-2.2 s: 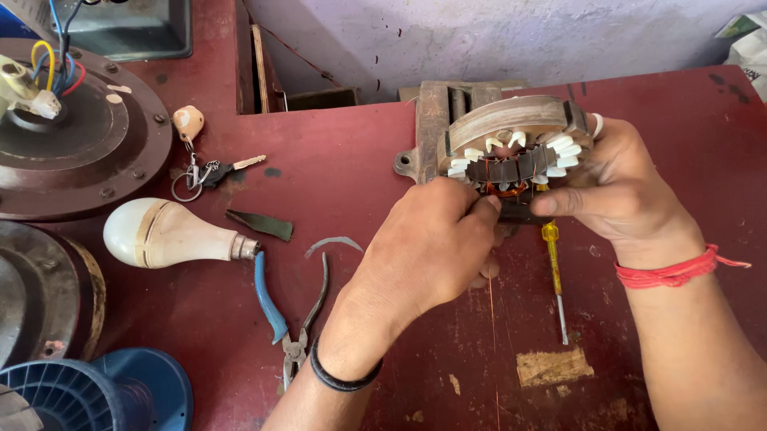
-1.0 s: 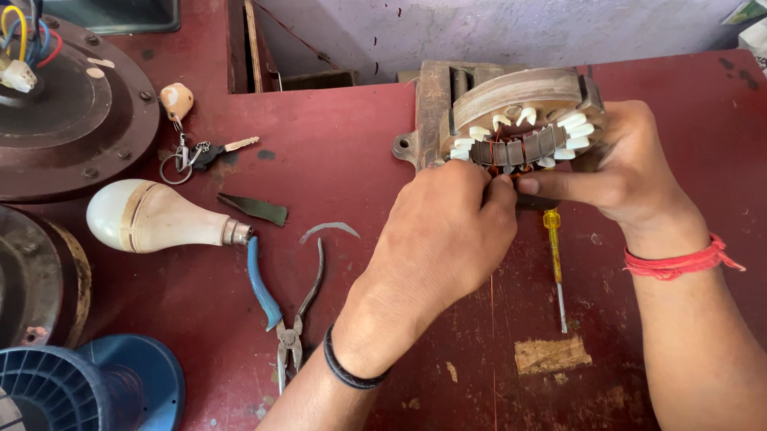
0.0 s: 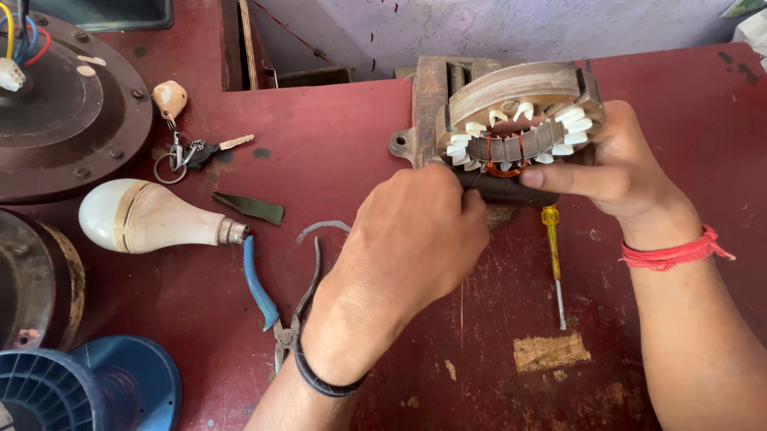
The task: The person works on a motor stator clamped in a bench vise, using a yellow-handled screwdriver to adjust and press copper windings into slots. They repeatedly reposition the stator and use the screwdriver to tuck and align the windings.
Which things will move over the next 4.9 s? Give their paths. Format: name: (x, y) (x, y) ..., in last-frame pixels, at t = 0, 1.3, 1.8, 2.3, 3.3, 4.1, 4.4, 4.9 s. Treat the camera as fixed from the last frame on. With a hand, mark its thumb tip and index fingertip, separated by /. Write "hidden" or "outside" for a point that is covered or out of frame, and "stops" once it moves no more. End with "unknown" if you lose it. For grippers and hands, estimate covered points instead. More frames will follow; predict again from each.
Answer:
thin copper wire strand: (463, 309) (456, 313) (459, 309) (473, 303) (543, 398) stops
left hand: (471, 195)/(444, 225) (464, 241)/(435, 240) (478, 239)/(443, 236) (496, 241)/(485, 240) (531, 191)/(530, 90) (563, 172)/(538, 86) (547, 172)/(539, 90) (539, 168)/(528, 92)
right hand: (529, 181)/(514, 134) (529, 175)/(521, 131) (508, 173)/(504, 130) (506, 184)/(508, 107) (533, 191)/(548, 101) (562, 162)/(554, 112) (556, 164)/(553, 123) (557, 156)/(554, 125)

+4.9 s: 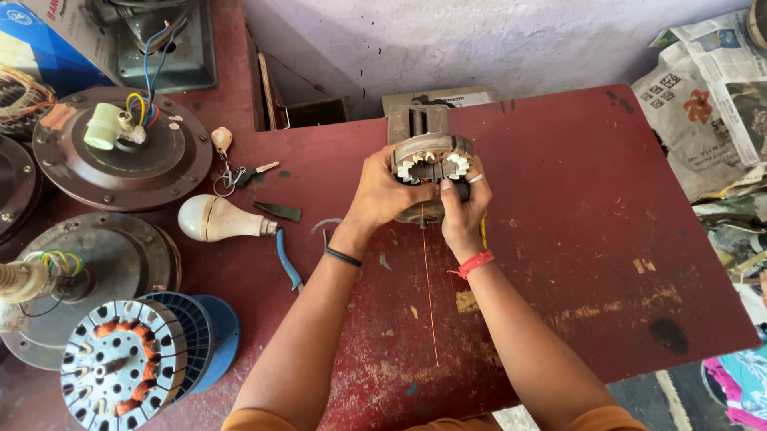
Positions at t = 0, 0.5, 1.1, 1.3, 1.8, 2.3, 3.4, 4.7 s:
thin copper wire strand: (429, 283) (429, 283) (417, 282) (412, 291) (401, 275) (380, 278) (408, 347) (420, 312)
left hand: (438, 188)/(432, 150) (419, 212)/(377, 150) (406, 352)/(422, 359) (402, 344)/(414, 355) (386, 297)/(393, 315) (398, 321)/(396, 342) (407, 201)/(410, 223) (428, 186)/(427, 202)
right hand: (445, 182)/(445, 166) (446, 181)/(445, 164) (446, 183)/(440, 165) (445, 184)/(443, 164) (442, 182)/(438, 171) (420, 203)/(426, 182) (440, 188)/(442, 181) (440, 185)/(461, 177)

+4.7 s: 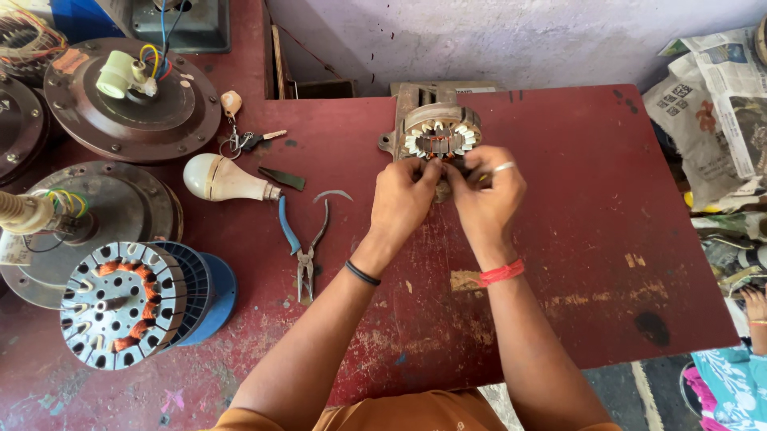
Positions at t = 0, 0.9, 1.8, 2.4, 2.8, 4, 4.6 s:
thin copper wire strand: (419, 281) (413, 277) (400, 294) (425, 173) (428, 175) (383, 308) (383, 308)
left hand: (437, 161)/(434, 178) (444, 162)/(436, 177) (432, 173)/(427, 188) (423, 187)/(420, 196) (427, 193)/(418, 203) (439, 162)/(429, 123) (436, 162)/(427, 128)
right hand: (449, 162)/(471, 154) (455, 168)/(450, 138) (449, 166)/(444, 140) (445, 170)/(442, 141) (451, 168)/(443, 143) (452, 164)/(451, 140) (455, 161)/(451, 143)

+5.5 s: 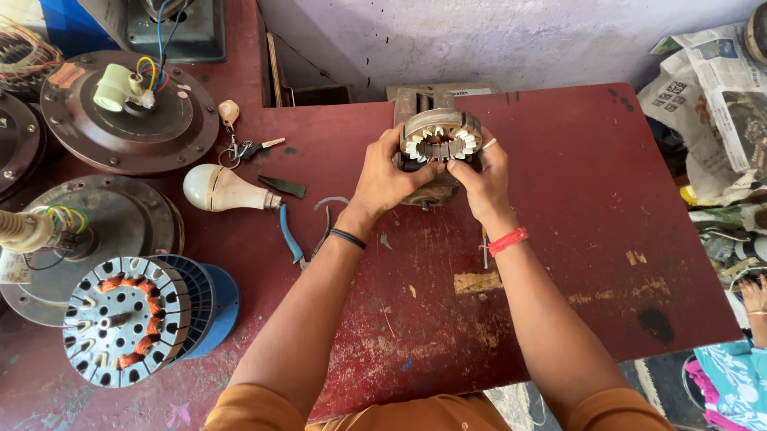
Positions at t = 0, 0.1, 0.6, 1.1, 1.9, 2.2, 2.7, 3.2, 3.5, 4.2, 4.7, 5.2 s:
yellow-handled screwdriver: (484, 245) (484, 245) (484, 245) (484, 245) (484, 245) (484, 245) (484, 245) (484, 245) (484, 245) (484, 245) (484, 245) (499, 216)
thin copper wire strand: (387, 316) (387, 316) (387, 316) (387, 316) (385, 307) (386, 294) (386, 308) (390, 287) (393, 270) stops
left hand: (437, 167)/(424, 128) (440, 168)/(424, 129) (440, 168)/(430, 132) (440, 195)/(398, 121) (447, 174)/(438, 122) (447, 170)/(443, 132) (445, 170)/(442, 132) (446, 171)/(440, 130) (436, 166)/(432, 134) (428, 156)/(430, 141) (444, 176)/(437, 138) (447, 172)/(443, 143)
right hand: (453, 163)/(455, 137) (452, 163)/(453, 136) (453, 170)/(452, 139) (443, 170)/(446, 137) (380, 272)/(377, 256) (372, 269)/(376, 260) (374, 285)/(378, 278) (407, 334)/(382, 323) (477, 157)/(500, 126) (444, 164)/(456, 130) (471, 212)/(492, 202) (483, 241)/(485, 235)

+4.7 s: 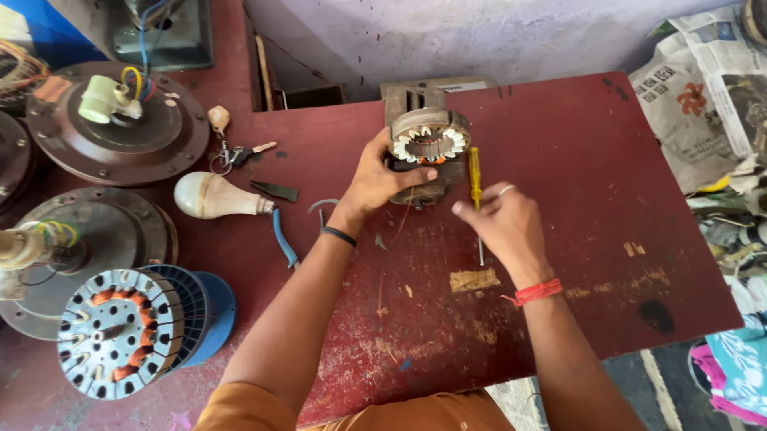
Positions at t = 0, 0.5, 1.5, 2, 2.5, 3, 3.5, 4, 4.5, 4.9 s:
yellow-handled screwdriver: (476, 196) (477, 210) (473, 219) (451, 226) (450, 238) (463, 238) (467, 243) (461, 243) (450, 241) (444, 239)
left hand: (435, 174)/(426, 135) (438, 170)/(433, 140) (428, 169)/(431, 138) stops
right hand: (465, 208)/(486, 197) (479, 236)/(481, 230) (438, 177)/(440, 172) (422, 180)/(427, 177) (423, 191)/(428, 188) (433, 192)/(442, 194) (437, 201)/(443, 205) (434, 198)/(442, 205) (427, 195)/(435, 198) (426, 189)/(434, 195)

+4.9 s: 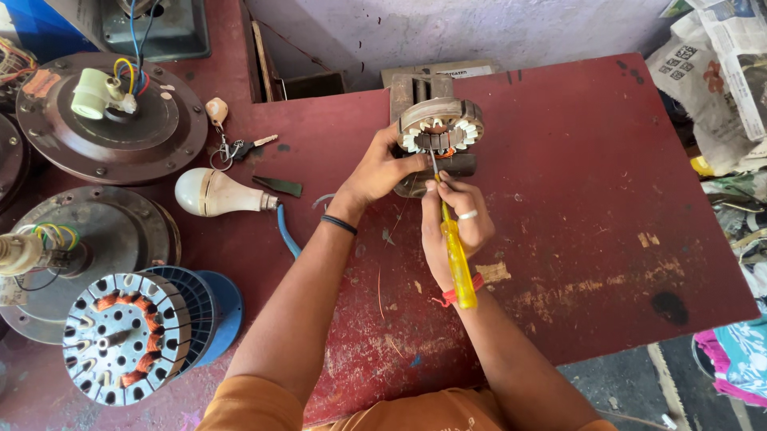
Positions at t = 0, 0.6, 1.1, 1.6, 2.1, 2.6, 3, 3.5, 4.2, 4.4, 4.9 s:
yellow-handled screwdriver: (452, 235) (480, 252) (483, 238) (465, 236) (457, 226) (464, 235) (461, 225) (467, 222) (477, 248) (478, 248) (478, 238)
right hand: (432, 183)/(441, 189) (453, 200)/(461, 205) (458, 187)/(467, 197) (449, 186)/(451, 189) (442, 177)/(447, 184) (446, 185)/(452, 191) (444, 175)/(452, 182) (449, 173)/(459, 187) (451, 201)/(460, 210) (451, 204)/(460, 213) (450, 195)/(458, 202)

